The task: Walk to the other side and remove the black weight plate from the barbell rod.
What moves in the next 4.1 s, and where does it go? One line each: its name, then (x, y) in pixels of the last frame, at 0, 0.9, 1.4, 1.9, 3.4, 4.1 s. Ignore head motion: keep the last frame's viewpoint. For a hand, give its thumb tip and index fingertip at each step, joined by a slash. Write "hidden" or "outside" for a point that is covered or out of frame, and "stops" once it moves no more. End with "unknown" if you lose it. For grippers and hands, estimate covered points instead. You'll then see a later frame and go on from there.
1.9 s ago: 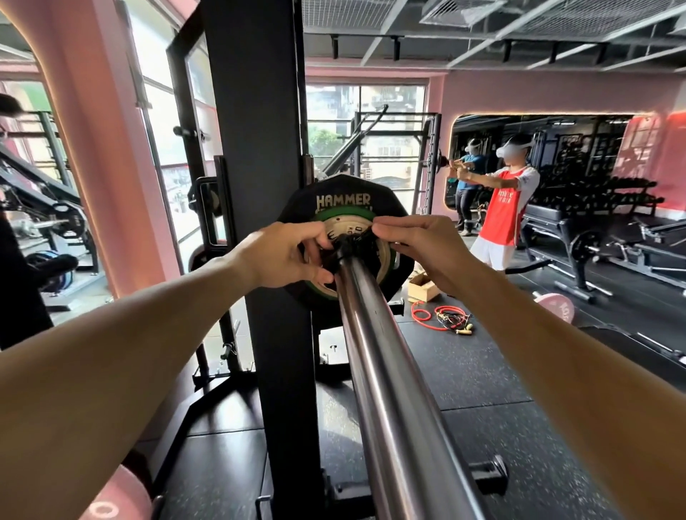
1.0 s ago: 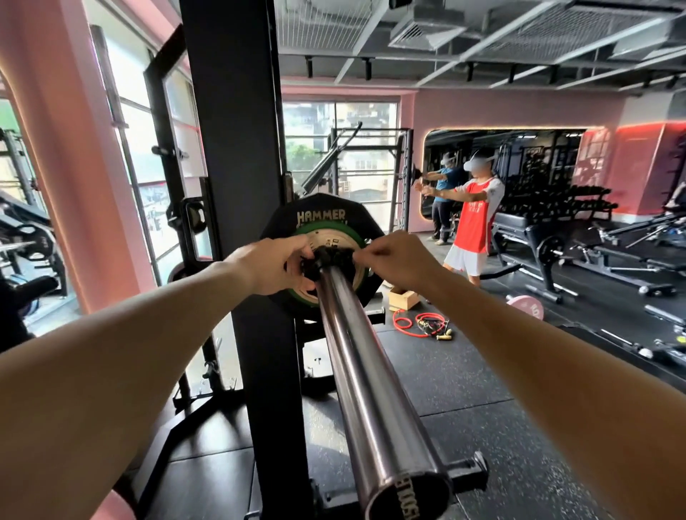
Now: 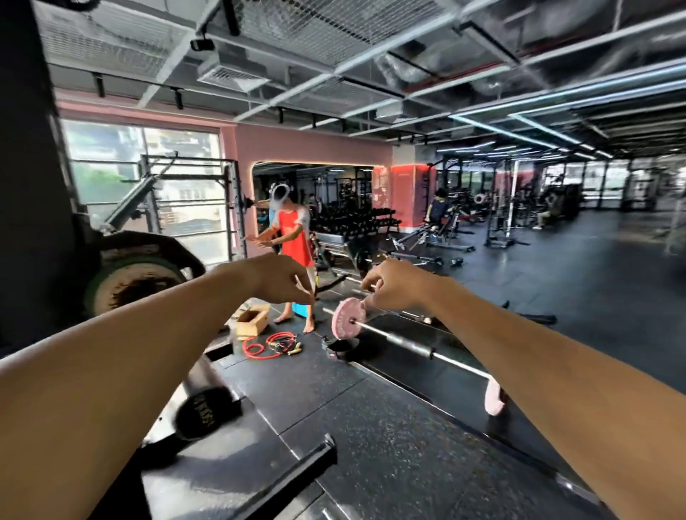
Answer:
left hand: (316, 299)/(310, 290) (390, 291)/(382, 288) (370, 263)/(364, 262) (363, 243)/(360, 242) (271, 232)/(266, 232) (216, 229)/(210, 229)
right hand: (362, 304)/(361, 291) (440, 296)/(434, 286) (405, 254)/(401, 249) (387, 237)/(381, 235) (284, 228)/(279, 227) (228, 225)/(224, 224)

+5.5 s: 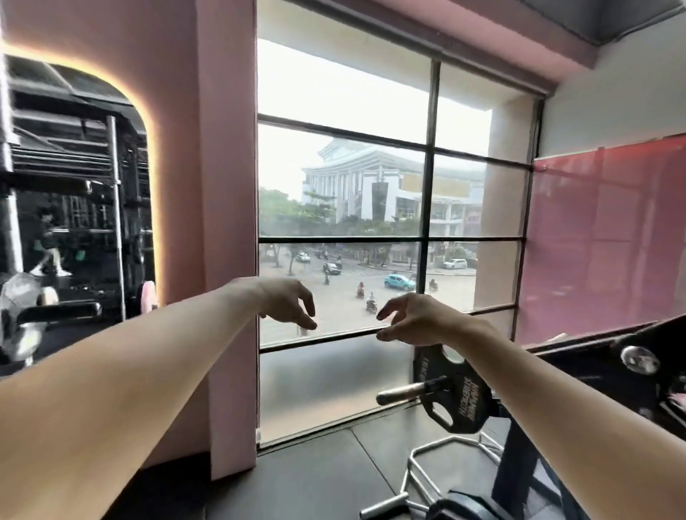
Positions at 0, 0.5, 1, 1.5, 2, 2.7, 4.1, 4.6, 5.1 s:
black 5 kg weight plate: (21, 316) (21, 316) (21, 316) (21, 316) (21, 316) (15, 316) (13, 318) (22, 313) (36, 309)
left hand: (314, 326)/(311, 317) (280, 292)/(272, 291) (195, 285)/(184, 284) (120, 294)/(105, 295) (34, 306)/outside (3, 311)/outside (25, 294)/outside (27, 302)/(6, 305) (34, 290)/(17, 320)
right hand: (373, 335)/(374, 321) (318, 291)/(314, 285) (247, 281)/(242, 277) (175, 282)/(165, 279) (107, 289)/(93, 287) (42, 281)/(17, 271) (44, 296)/(38, 293) (42, 275)/(12, 285) (54, 273)/(40, 286)

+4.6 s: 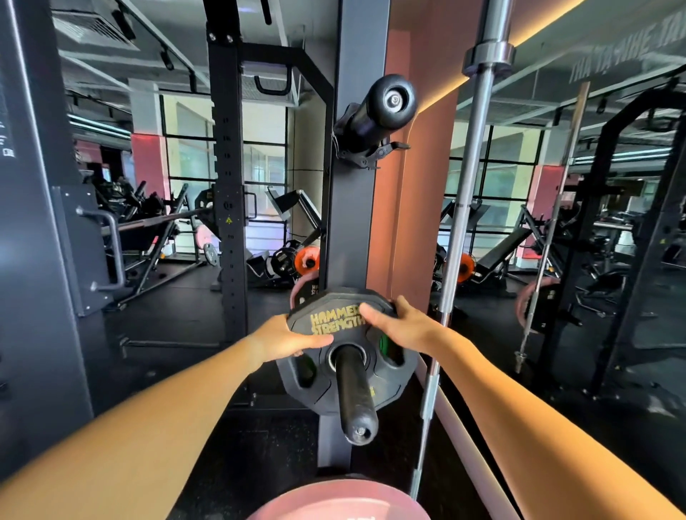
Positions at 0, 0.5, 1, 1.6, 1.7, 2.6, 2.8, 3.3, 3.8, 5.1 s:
black 5 kg weight plate: (347, 354) (347, 358) (351, 373) (351, 451) (339, 471) hidden hidden hidden hidden outside
left hand: (332, 342)/(326, 333) (318, 330)/(304, 360) (314, 331)/(298, 380) (296, 411)/(283, 455) (286, 423)/(276, 472) unknown
right hand: (358, 310)/(381, 309) (373, 315)/(390, 327) (394, 342)/(409, 373) (412, 399)/(434, 442) (408, 413)/(432, 455) unknown

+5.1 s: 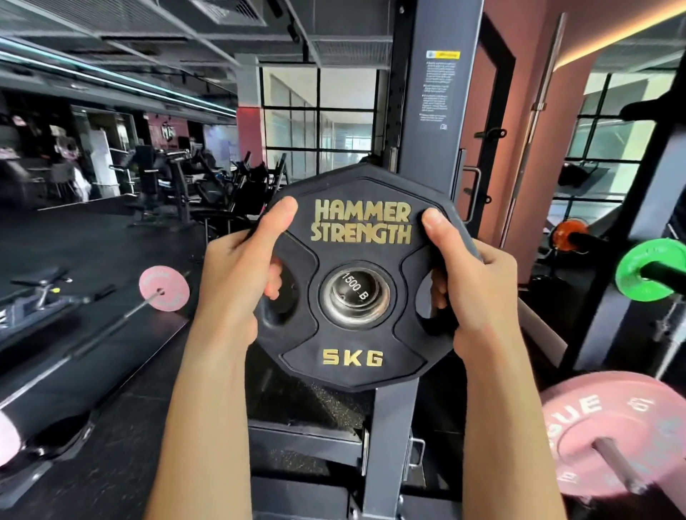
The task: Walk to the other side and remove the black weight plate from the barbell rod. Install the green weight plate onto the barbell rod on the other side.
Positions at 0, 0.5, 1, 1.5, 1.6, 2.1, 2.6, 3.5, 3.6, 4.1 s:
black 5 kg weight plate: (356, 284) (358, 266) (363, 227) (365, 214) (365, 212) (365, 211) (371, 213) stops
left hand: (293, 199)/(285, 254) (303, 196)/(292, 242) (328, 181)/(317, 208) (339, 174)/(324, 202) (340, 172)/(326, 201) (344, 172)/(336, 198) (374, 175)/(366, 175) outside/(672, 293) outside/(677, 303) (651, 271)/(631, 255)
right hand: (428, 212)/(446, 275) (414, 205)/(431, 254) (394, 183)/(418, 218) (392, 178)/(406, 207) (391, 177)/(405, 206) (391, 176)/(399, 206) (439, 216)/(450, 219) outside outside outside

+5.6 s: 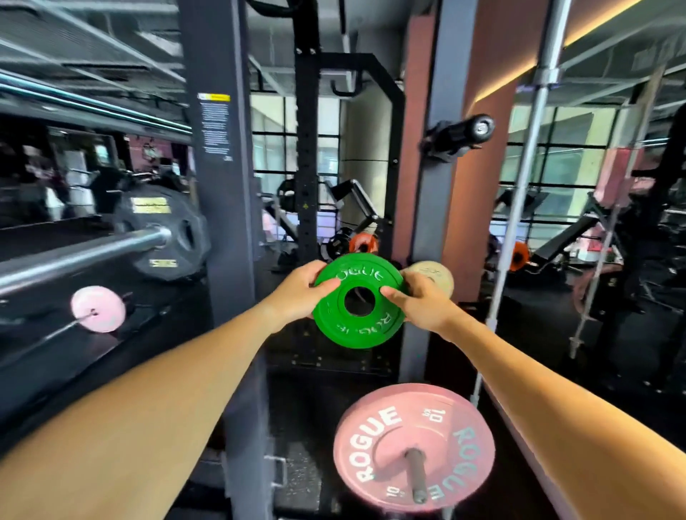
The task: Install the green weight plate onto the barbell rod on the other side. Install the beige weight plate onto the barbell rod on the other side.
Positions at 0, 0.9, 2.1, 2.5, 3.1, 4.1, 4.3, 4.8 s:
green weight plate: (359, 300) outside (78, 263) (130, 246) (155, 240) (159, 236) stops
left hand: (337, 281)/(337, 281) outside (37, 237)/(37, 239) (101, 226)/(91, 230) (129, 224)/(113, 238) (134, 224)/(127, 225) (141, 223)/(146, 218) (224, 234)/(227, 236)
right hand: (382, 287)/(385, 288) outside (80, 241)/(100, 244) (135, 228)/(154, 227) (154, 223)/(171, 211) (169, 251)/(173, 226) (176, 244)/(183, 223) (268, 271)/(274, 259)

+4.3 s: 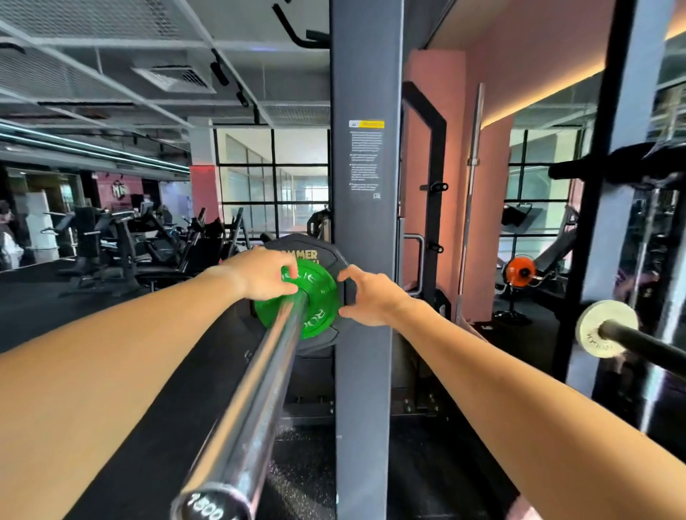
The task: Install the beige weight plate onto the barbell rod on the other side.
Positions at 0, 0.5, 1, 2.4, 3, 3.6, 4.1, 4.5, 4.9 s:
beige weight plate: (607, 329) (607, 329) (607, 329) outside outside outside outside (240, 456) (268, 380)
left hand: (300, 287)/(298, 280) (439, 297)/(436, 298) (655, 353)/(641, 350) outside/(680, 358) outside (321, 463)/(311, 467) (170, 462)/(189, 436) (208, 398)/(212, 374) (248, 339)/(249, 328)
right hand: (344, 311)/(340, 281) (506, 341)/(502, 324) outside outside outside (390, 460)/(395, 453) (259, 478)/(289, 466) (278, 422)/(302, 410) (299, 355)/(317, 356)

